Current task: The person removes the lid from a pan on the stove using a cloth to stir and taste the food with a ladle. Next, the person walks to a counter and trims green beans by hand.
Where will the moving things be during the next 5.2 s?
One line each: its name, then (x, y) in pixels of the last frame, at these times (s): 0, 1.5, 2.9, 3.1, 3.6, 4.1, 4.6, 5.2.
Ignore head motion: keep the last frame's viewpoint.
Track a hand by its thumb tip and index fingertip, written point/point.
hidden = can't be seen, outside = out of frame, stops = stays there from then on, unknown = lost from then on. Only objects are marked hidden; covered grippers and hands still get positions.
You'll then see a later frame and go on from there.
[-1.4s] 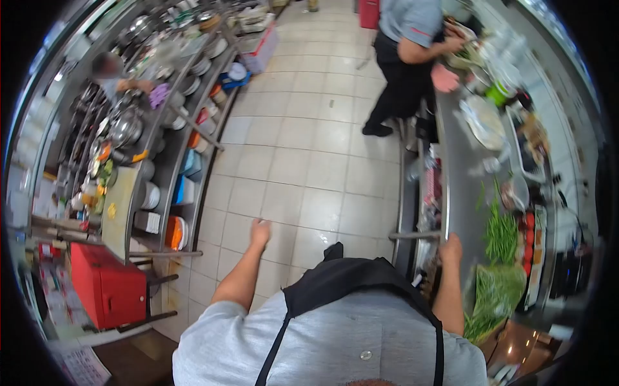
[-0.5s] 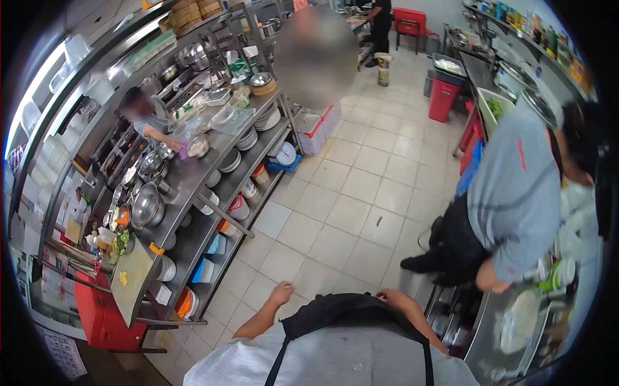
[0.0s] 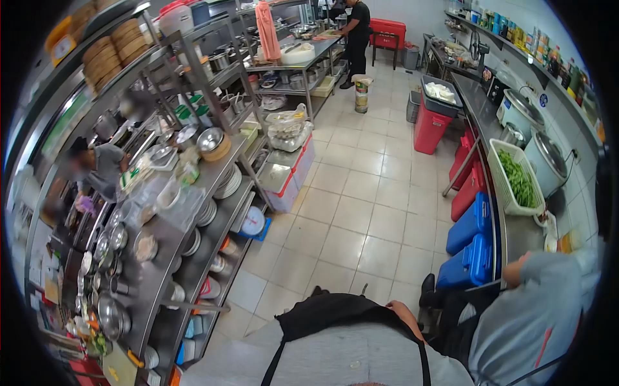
left hand: (266, 331)/(263, 330) (291, 93)/(290, 95) (228, 82)/(227, 85) (227, 87)/(226, 90) (210, 103)/(208, 106) (196, 101)/(196, 103) (193, 112)/(193, 115) (158, 118)/(158, 122)
right hand: (382, 309)/(385, 307) (367, 101)/(368, 103) (261, 51)/(265, 53) (258, 54)/(262, 55) (259, 40)/(263, 41) (211, 56)/(212, 55) (182, 81)/(181, 85) (154, 111)/(153, 115)

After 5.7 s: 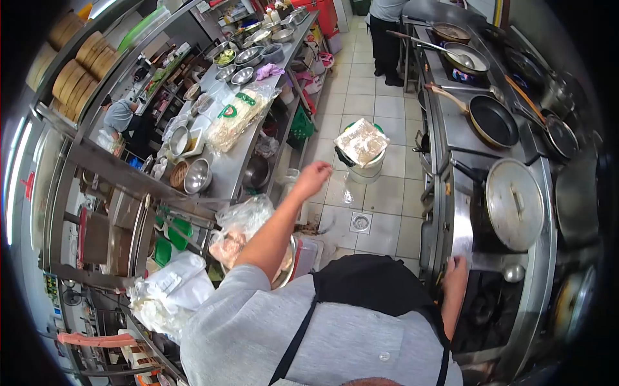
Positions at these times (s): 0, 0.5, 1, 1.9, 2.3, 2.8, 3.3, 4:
purple cloth: (270, 71) (272, 70) (272, 77) (527, 217) (525, 214) (539, 152) (440, 79) (435, 82)
flat round metal pan lid: (515, 204) (515, 204) (515, 204) (514, 207) (515, 207) (531, 157) (445, 87) (441, 91)
long steel ladle: (489, 270) hidden hidden (491, 312) (502, 294) (519, 265) (506, 239) (498, 220)
left hand: (330, 171)/(329, 167) (274, 68)/(267, 66) (275, 64)/(273, 68) (517, 201)/(527, 207) (521, 200)/(528, 206) (531, 144)/(535, 145) (438, 81)/(443, 79) (432, 85)/(437, 81)
right hand: (451, 259)/(457, 257) (465, 286)/(471, 290) (450, 263)/(461, 268) (438, 313)/(447, 316) (455, 299)/(460, 302) (480, 290)/(486, 285) (499, 256)/(503, 247) (483, 255)/(494, 243)

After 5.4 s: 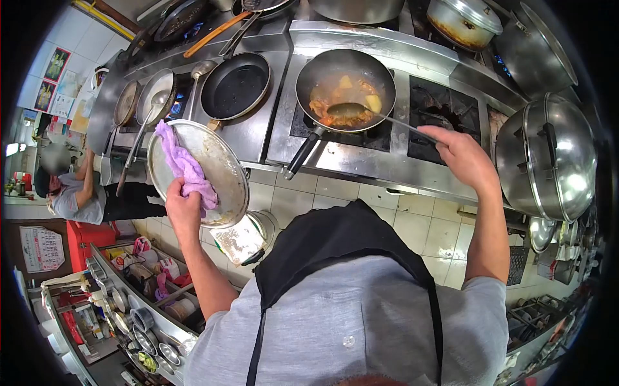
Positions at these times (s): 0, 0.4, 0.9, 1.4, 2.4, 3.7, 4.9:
purple cloth: (187, 167) (195, 157) (199, 155) (201, 156) (211, 140) (251, 71) (263, 85)
flat round metal pan lid: (198, 175) (208, 165) (211, 164) (211, 164) (221, 150) (254, 90) (266, 101)
long steel ladle: (383, 117) (407, 117) (385, 114) (401, 97) (373, 121) (409, 90) (412, 101)
left hand: (192, 192)/(186, 181) (200, 184)/(193, 169) (203, 182)/(198, 169) (202, 183)/(198, 169) (212, 169)/(206, 153) (249, 91)/(242, 81) (260, 106)/(256, 92)
right hand: (439, 148)/(422, 129) (462, 146)/(444, 130) (428, 148)/(414, 131) (418, 135)/(412, 111) (417, 165)/(403, 141) (433, 116)/(431, 111) (457, 144)/(447, 124)

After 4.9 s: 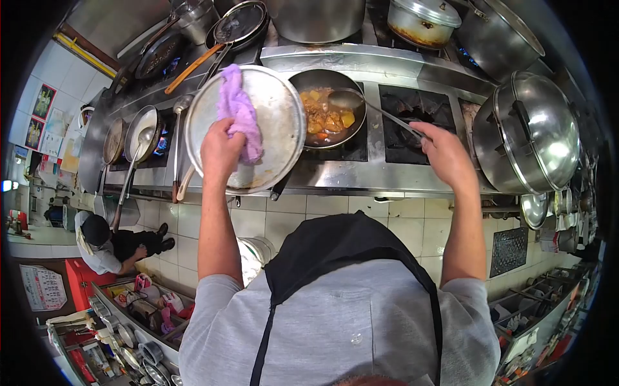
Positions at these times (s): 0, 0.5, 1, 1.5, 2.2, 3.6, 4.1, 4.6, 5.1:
purple cloth: (240, 114) (327, 92) (295, 95) (156, 284) hidden hidden hidden hidden hidden
flat round metal pan lid: (245, 129) (317, 107) (322, 109) (322, 109) (322, 109) hidden hidden hidden hidden
long steel ladle: (377, 109) (398, 132) (385, 136) (386, 136) (388, 137) hidden hidden hidden hidden
left hand: (240, 134)/(234, 122) (322, 103)/(317, 94) (272, 87)/(273, 78) (136, 310)/(132, 303) (159, 254)/(152, 258) (571, 288)/(571, 289) (551, 331)/(549, 333) unknown
right hand: (426, 141)/(414, 124) (406, 169)/(405, 155) (390, 177)/(393, 157) (363, 171)/(357, 161) (401, 223)/(399, 214) (502, 313)/(500, 313) (485, 346)/(480, 347) (433, 373)/(431, 371) outside

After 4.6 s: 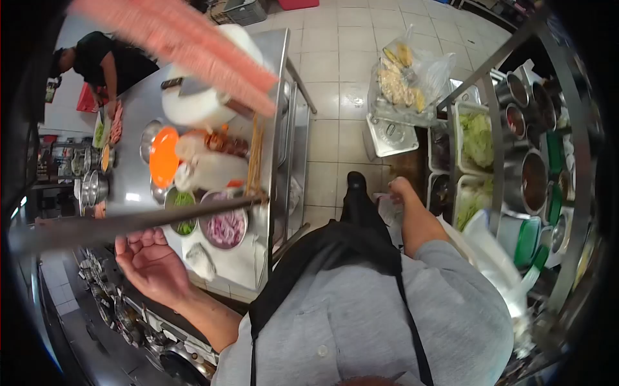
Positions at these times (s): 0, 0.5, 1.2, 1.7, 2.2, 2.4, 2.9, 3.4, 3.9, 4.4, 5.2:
left hand: (119, 256)/(118, 229) (101, 191)/(126, 164) outside outside outside outside (507, 19)/(505, 19) (542, 40)/(540, 40) (542, 35)/(540, 34) unknown
right hand: (384, 190)/(383, 189) (374, 130)/(384, 146) (386, 34)/(385, 36) outside (452, 40)/(448, 40) (443, 45)/(439, 44) (528, 89)/(527, 91) (549, 90)/(548, 88) (564, 100)/(564, 102) unknown

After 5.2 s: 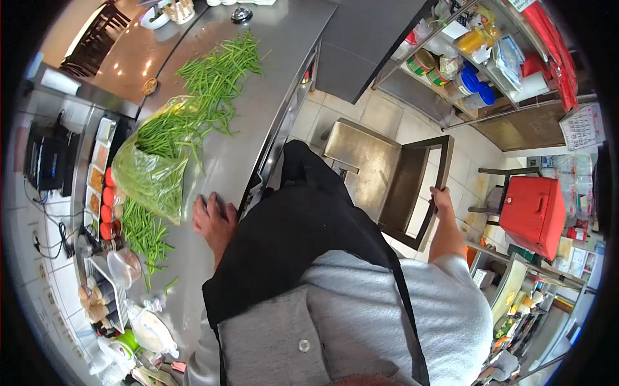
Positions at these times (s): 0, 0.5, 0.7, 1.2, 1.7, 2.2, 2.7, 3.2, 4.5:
wooden chair: (382, 179) (379, 132) (322, 84) hidden hidden hidden hidden hidden hidden
single green bean: hidden hidden hidden hidden hidden (227, 46) (222, 51) (194, 66) (221, 60)
left hand: (228, 206)/(212, 194) (223, 167)/(204, 164) (218, 148)/(197, 151) (249, 118)/(222, 109) (243, 57)/(222, 52) (233, 50)/(228, 47) (226, 57)/(222, 57) (202, 63)/(201, 59) (228, 58)/(232, 63)
right hand: (430, 188)/(436, 190) (418, 159)/(418, 162) (348, 61)/(353, 63) (236, 38)/(226, 42) (232, 36)/(230, 39) (231, 37)/(227, 37) (226, 44)/(223, 44) (221, 51)/(214, 53) (225, 52)/(225, 54)

